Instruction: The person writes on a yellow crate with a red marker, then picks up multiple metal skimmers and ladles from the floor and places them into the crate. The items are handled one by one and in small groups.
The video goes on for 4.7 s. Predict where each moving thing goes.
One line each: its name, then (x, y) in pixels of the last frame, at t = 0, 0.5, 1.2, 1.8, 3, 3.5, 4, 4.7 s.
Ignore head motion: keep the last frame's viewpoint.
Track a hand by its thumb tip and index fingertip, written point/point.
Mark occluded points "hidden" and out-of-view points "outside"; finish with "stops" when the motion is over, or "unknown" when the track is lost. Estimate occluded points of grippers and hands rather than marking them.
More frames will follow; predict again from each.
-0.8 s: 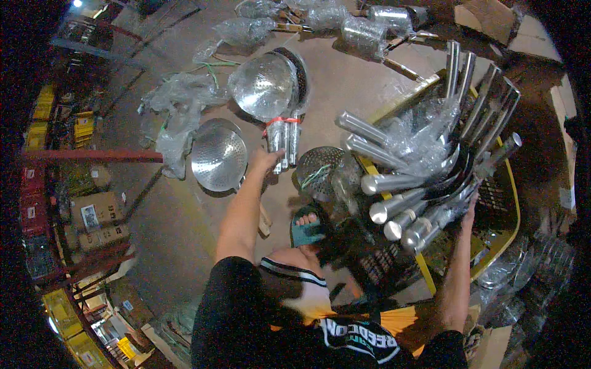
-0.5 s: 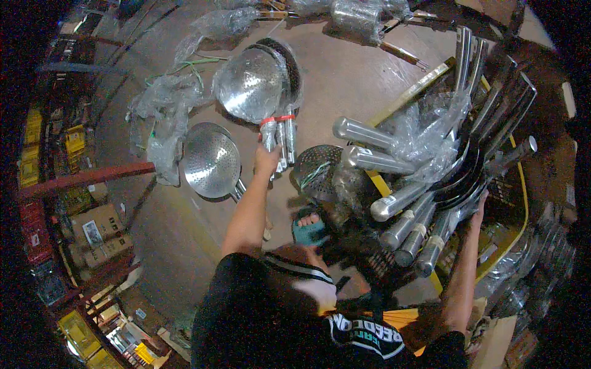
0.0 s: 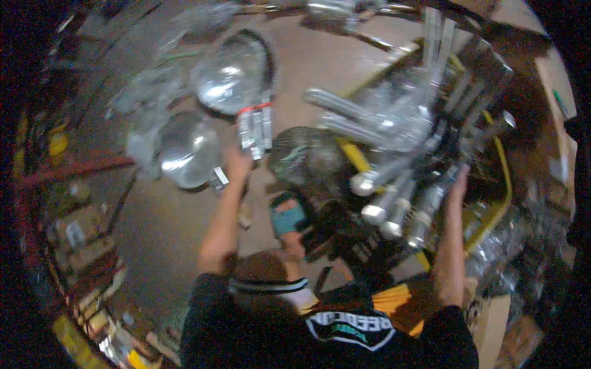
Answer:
bundle of metal skimmers with red tie: (237, 87) (237, 87) (237, 87) (237, 87) (237, 87) (237, 87) (237, 87) (227, 80)
green and silver utility knife: (560, 103) (560, 103) (560, 103) (560, 103) (549, 76) (560, 92) (255, 238) (259, 109)
left hand: (251, 149)/(236, 144) (249, 176)/(236, 171) (253, 191)/(245, 188) (195, 326)/(185, 315) outside outside (197, 196)/(194, 189) (239, 113)/(241, 100)
right hand: (463, 167)/(454, 160) (462, 162)/(451, 155) (460, 174)/(442, 171) (452, 297)/(449, 291) (531, 74)/(531, 73) (549, 106)/(547, 105) (261, 266)/(279, 253) (266, 126)/(278, 132)

